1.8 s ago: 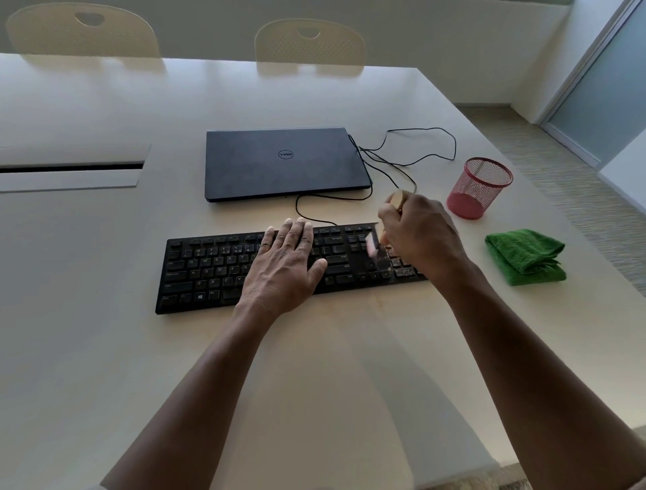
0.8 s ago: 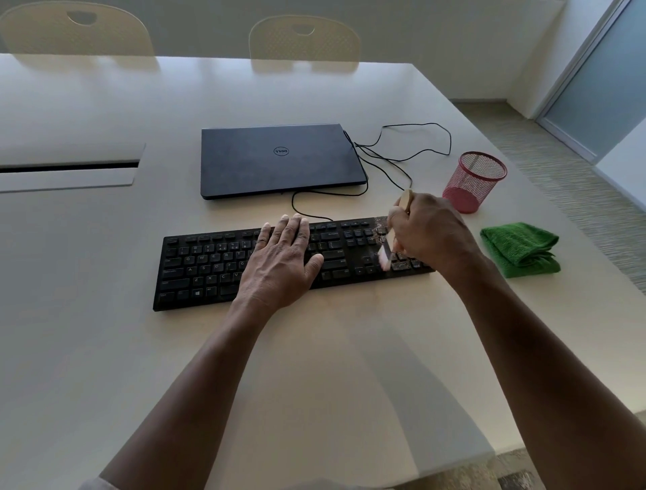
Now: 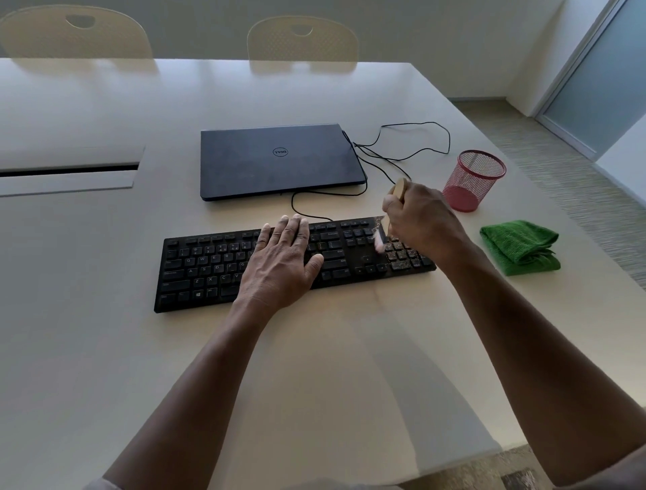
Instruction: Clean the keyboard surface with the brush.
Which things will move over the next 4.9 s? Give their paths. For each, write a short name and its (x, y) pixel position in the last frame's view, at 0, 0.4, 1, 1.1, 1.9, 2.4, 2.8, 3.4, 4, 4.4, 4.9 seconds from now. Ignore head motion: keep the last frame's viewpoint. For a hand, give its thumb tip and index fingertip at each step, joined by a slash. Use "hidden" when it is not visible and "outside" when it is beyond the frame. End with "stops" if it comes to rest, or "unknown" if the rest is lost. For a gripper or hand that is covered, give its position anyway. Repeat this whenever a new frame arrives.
wooden-handled paintbrush: (390, 216) (385, 217) (387, 217) (389, 210) (397, 202) (378, 198) (360, 194) (375, 189) (386, 197) (393, 211) (407, 234)
left hand: (318, 250)/(302, 213) (318, 250)/(301, 214) (318, 249)/(301, 213) (318, 249)/(301, 213) (334, 234)/(315, 207) stops
right hand: (386, 194)/(385, 207) (387, 198)/(383, 210) (392, 199)/(388, 203) (393, 193)/(388, 196) (404, 180)/(399, 181) (382, 177)/(378, 182) (369, 174)/(365, 182) (374, 166)/(370, 175) (388, 179)/(385, 186) (395, 191)/(394, 198) (407, 209)/(405, 216)

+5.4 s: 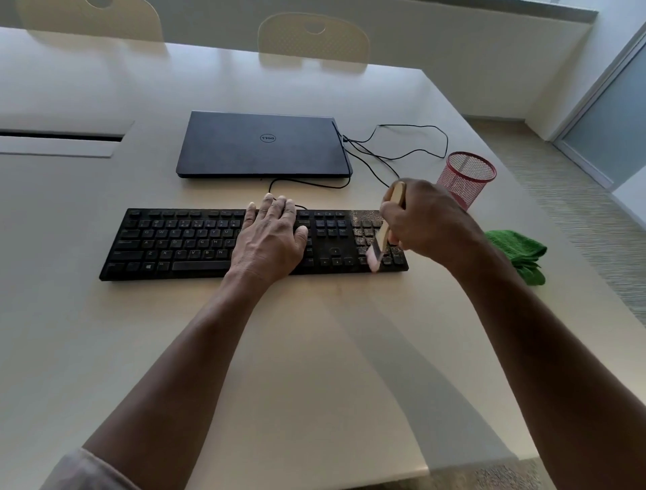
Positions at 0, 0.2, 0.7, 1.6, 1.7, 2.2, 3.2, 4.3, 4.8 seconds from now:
wooden-handled paintbrush: (386, 227) (376, 233) (374, 248) (380, 243) (376, 241) (381, 238) (416, 241) (379, 234) (351, 228)
right hand: (384, 198)/(382, 204) (381, 205)/(380, 213) (380, 225)/(376, 230) (389, 231)/(386, 229) (384, 228)/(381, 229) (387, 223)/(382, 227) (420, 217)/(415, 222) (377, 214)/(380, 219) (357, 208)/(356, 211)

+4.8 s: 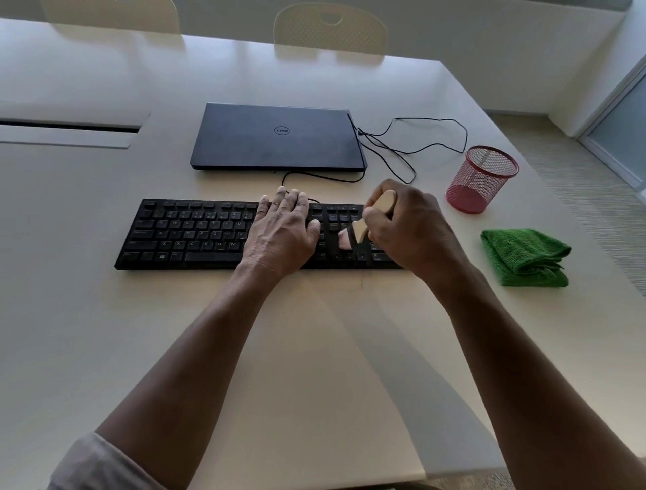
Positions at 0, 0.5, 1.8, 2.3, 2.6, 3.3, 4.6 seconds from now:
wooden-handled paintbrush: (365, 222) (366, 214) (374, 226) (357, 210) (360, 211) (380, 215) (386, 186)
right hand: (372, 202)/(370, 206) (369, 192)/(367, 198) (376, 195)/(371, 206) (356, 190)/(355, 198) (359, 185)/(356, 197) (380, 192)/(374, 205) (393, 165)/(385, 177)

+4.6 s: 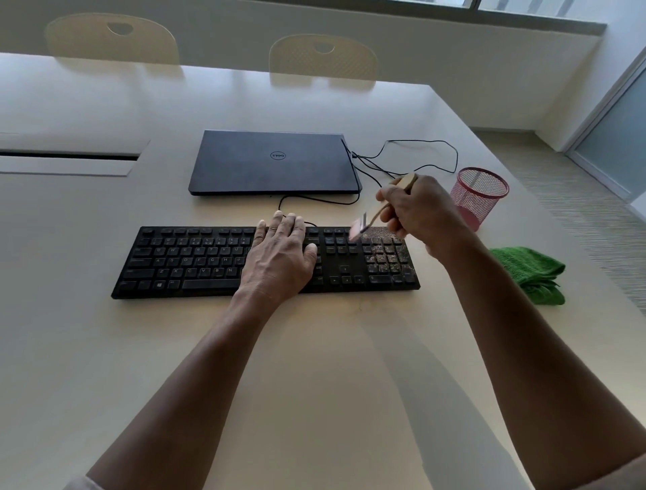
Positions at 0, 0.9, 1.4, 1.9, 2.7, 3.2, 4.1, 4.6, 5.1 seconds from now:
wooden-handled paintbrush: (381, 209) (391, 204) (406, 203) (411, 201) (396, 224) (393, 224) (380, 225) (367, 226) (362, 217)
right hand: (386, 190)/(379, 201) (396, 184)/(390, 198) (415, 179)/(414, 194) (416, 174)/(415, 191) (398, 196)/(392, 211) (395, 200)/(388, 215) (379, 201)/(376, 213) (371, 206)/(367, 220) (369, 191)/(361, 207)

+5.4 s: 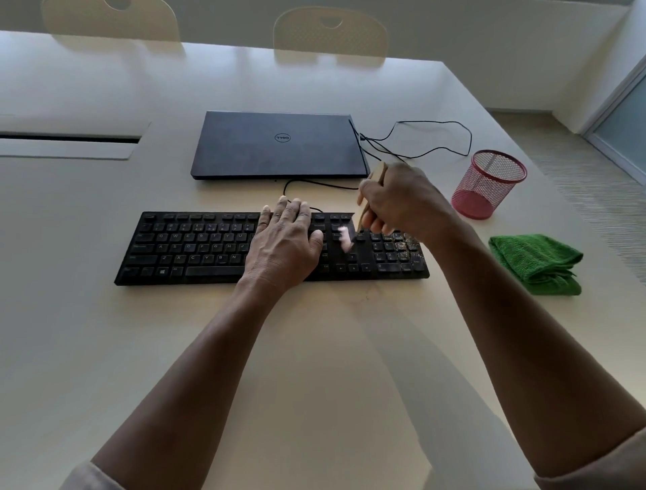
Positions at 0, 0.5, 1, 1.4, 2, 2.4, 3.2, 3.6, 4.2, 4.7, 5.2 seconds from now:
wooden-handled paintbrush: (362, 209) (360, 215) (385, 215) (380, 227) (364, 234) (371, 238) (393, 235) (402, 239) (433, 232) (425, 226) (432, 240)
right hand: (366, 178)/(363, 199) (357, 189)/(357, 211) (382, 186)/(382, 201) (380, 196)/(377, 220) (367, 207)/(364, 225) (374, 212)/(369, 232) (397, 210)/(391, 225) (407, 219)/(402, 227) (434, 205)/(428, 212) (431, 205)/(423, 214) (438, 217)/(432, 232)

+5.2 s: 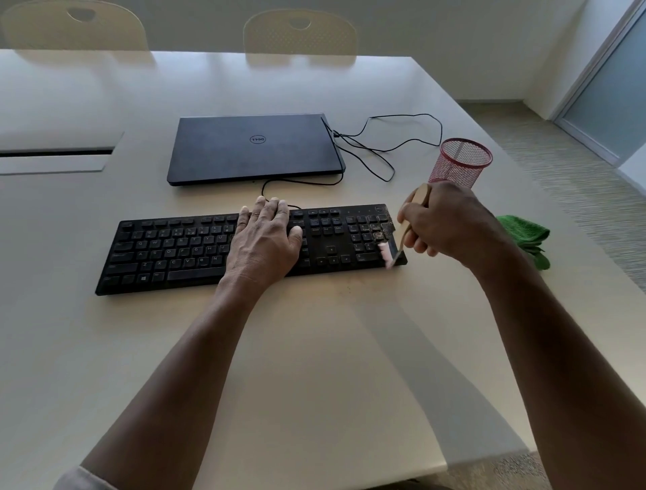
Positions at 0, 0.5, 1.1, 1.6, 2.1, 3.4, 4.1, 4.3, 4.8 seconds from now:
wooden-handled paintbrush: (405, 226) (415, 225) (413, 222) (390, 237) (387, 237) (375, 232) (359, 230) (343, 241) (341, 241)
right hand: (409, 204)/(405, 219) (420, 203)/(415, 224) (421, 202)/(409, 216) (401, 217)/(388, 228) (395, 217)/(384, 224) (381, 217)/(369, 223) (368, 215)/(358, 218) (351, 229)/(341, 230) (347, 226)/(341, 231)

